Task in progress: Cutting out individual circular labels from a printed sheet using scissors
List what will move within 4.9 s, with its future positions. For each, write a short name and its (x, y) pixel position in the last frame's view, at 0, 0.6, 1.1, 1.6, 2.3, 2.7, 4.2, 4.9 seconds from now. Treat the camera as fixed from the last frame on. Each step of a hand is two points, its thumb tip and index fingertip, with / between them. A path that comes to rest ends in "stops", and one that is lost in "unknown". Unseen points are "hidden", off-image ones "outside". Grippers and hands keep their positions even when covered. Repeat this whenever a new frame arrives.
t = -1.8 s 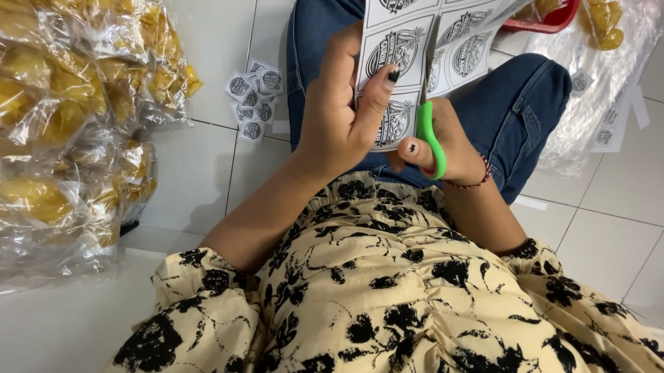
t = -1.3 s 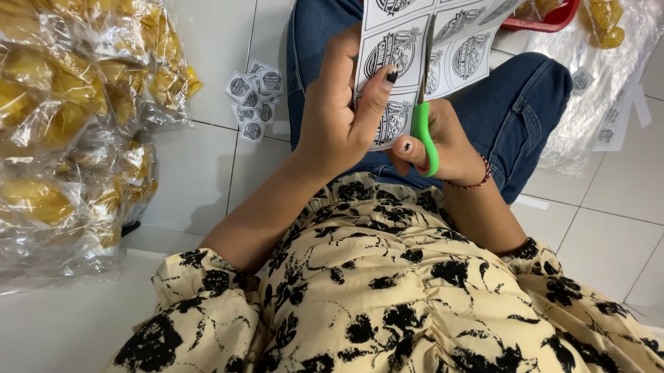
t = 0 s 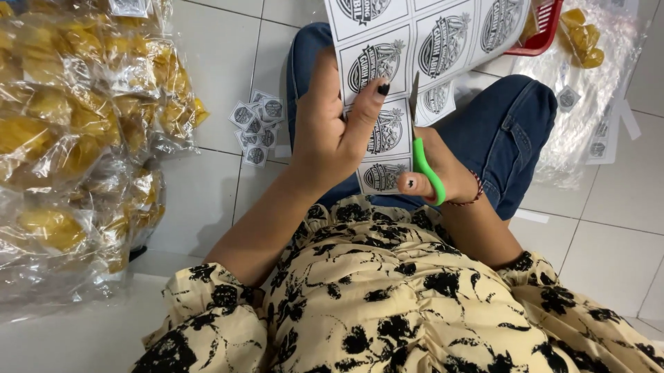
green-handled scissors: (417, 143) (414, 145) (408, 144) (421, 136) (419, 134) (417, 135) (421, 139) (435, 128)
printed label sheet: (425, 57) (423, 58) (414, 59) (435, 65) (429, 66) (408, 56) (446, 70) (460, 73)
left hand: (379, 92)/(373, 52) (381, 94)/(370, 50) (371, 97)/(359, 53) (388, 114)/(377, 73) (388, 113)/(381, 71) (390, 120)/(384, 81) (394, 97)/(382, 56) (407, 112)/(395, 66)
right hand: (400, 182)/(382, 154) (397, 184)/(393, 171) (392, 185)/(389, 177) (407, 177)/(390, 160) (397, 172)/(408, 170) (395, 174)/(404, 170) (402, 178)/(404, 172) (419, 167)/(406, 150)

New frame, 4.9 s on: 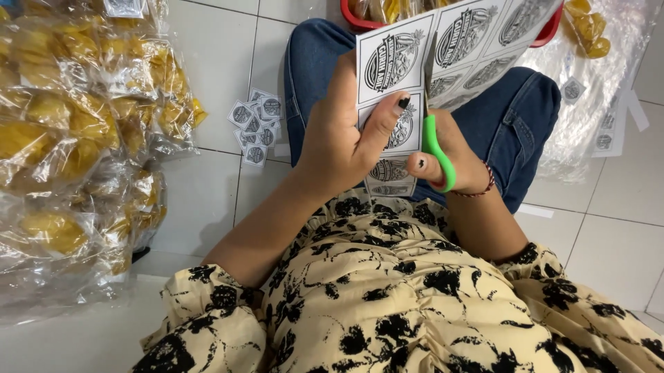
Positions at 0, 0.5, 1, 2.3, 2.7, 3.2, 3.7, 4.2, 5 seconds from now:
green-handled scissors: (430, 120) (427, 118) (425, 117) (389, 100) (353, 106) (398, 106) (499, 67) (468, 50) (403, 118)
printed label sheet: (456, 62) (442, 55) (443, 56) (398, 69) (400, 74) stops
strip of printed labels: hidden hidden hidden hidden (338, 132) (327, 99) (399, 62) (386, 90) (260, 85)
left hand: (398, 105)/(384, 56) (397, 104)/(383, 55) (403, 86)/(391, 35) (361, 83)/(354, 44) (320, 86)/(318, 56) (281, 50)/(261, 22) (266, 55)/(246, 17) (360, 133)/(407, 131) (298, 70)/(313, 68)
right hand: (413, 161)/(400, 143) (410, 159)/(405, 148) (405, 158)/(419, 160) (380, 123)/(387, 136) (342, 131)/(344, 135) (373, 137)/(376, 126) (447, 84)/(445, 74) (408, 86)/(412, 69) (374, 153)/(368, 144)

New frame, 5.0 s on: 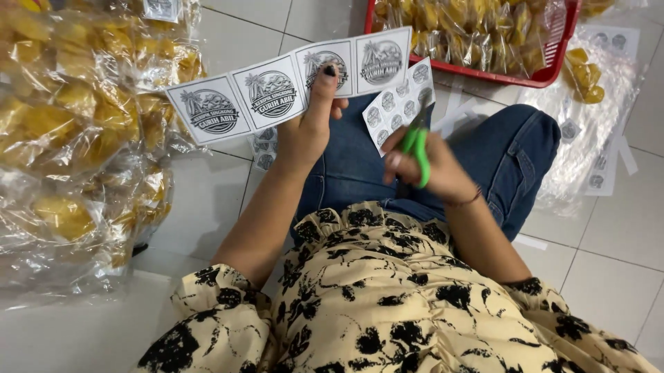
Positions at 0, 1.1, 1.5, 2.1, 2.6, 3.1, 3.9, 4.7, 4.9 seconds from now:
green-handled scissors: (418, 131) (396, 143) (396, 142) (409, 136) (410, 135) (414, 132) (420, 155) (409, 155) (448, 115)
strip of printed labels: (293, 87) (345, 100) (345, 101) (356, 115) (357, 117) (360, 120) (399, 106) (378, 116) (360, 105)
single square printed label: hidden hidden hidden hidden hidden hidden (440, 106) (400, 83) (373, 52)
left hand: (331, 77)/(342, 76) (379, 92)/(389, 100) (381, 90)/(389, 106) (395, 105)/(402, 115) (395, 108)/(399, 101) (400, 107)/(402, 114) (367, 144)/(362, 34) (379, 129)/(393, 110) (375, 93)/(369, 64)
right hand: (389, 161)/(383, 153) (376, 179)/(371, 165) (375, 176)/(377, 177) (391, 164)/(380, 165) (387, 164)/(387, 178) (393, 157)/(388, 175) (413, 196)/(404, 191) (396, 198)/(400, 193) (402, 142)/(400, 129)

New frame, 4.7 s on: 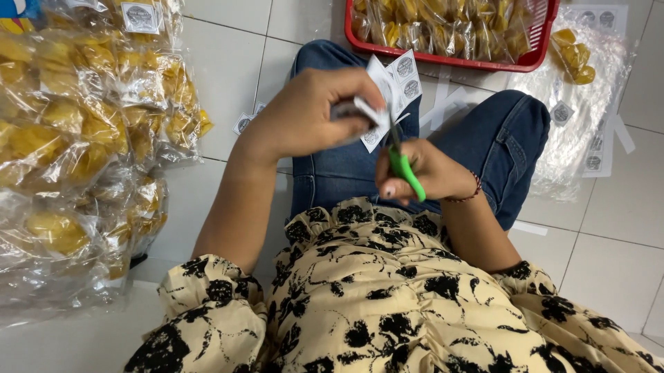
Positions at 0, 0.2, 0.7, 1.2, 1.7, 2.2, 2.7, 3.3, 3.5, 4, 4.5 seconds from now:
green-handled scissors: (397, 152) (434, 111) (447, 105) (465, 94) (396, 132) (489, 89) (369, 165) (374, 156) (375, 155) (376, 153) (380, 159)
strip of printed labels: (363, 114) (345, 104) (388, 116) (403, 114) (373, 160) (366, 95) (382, 75) (396, 88) (398, 87) (396, 84) (380, 111)
single square printed label: (381, 81) (351, 50) (280, 69) (258, 136) (253, 134) (243, 131) (222, 125) stops
left hand: (365, 127)/(378, 108) (359, 91)/(352, 63) (282, 89)/(283, 77) (274, 156)/(265, 146) (345, 140)/(348, 135) (320, 96)/(322, 85) (327, 99)/(326, 78) (339, 115)/(338, 93) (342, 113)/(341, 90) (343, 111)/(342, 88) (356, 125)/(354, 93)
right hand: (386, 195)/(391, 190) (389, 139)/(387, 126) (396, 126)/(407, 109) (411, 115)/(423, 102) (380, 157)/(381, 140) (443, 103)/(452, 84) (356, 208)/(343, 183) (361, 201)/(345, 177) (359, 196)/(348, 181) (356, 188)/(357, 187) (367, 202)/(349, 184)

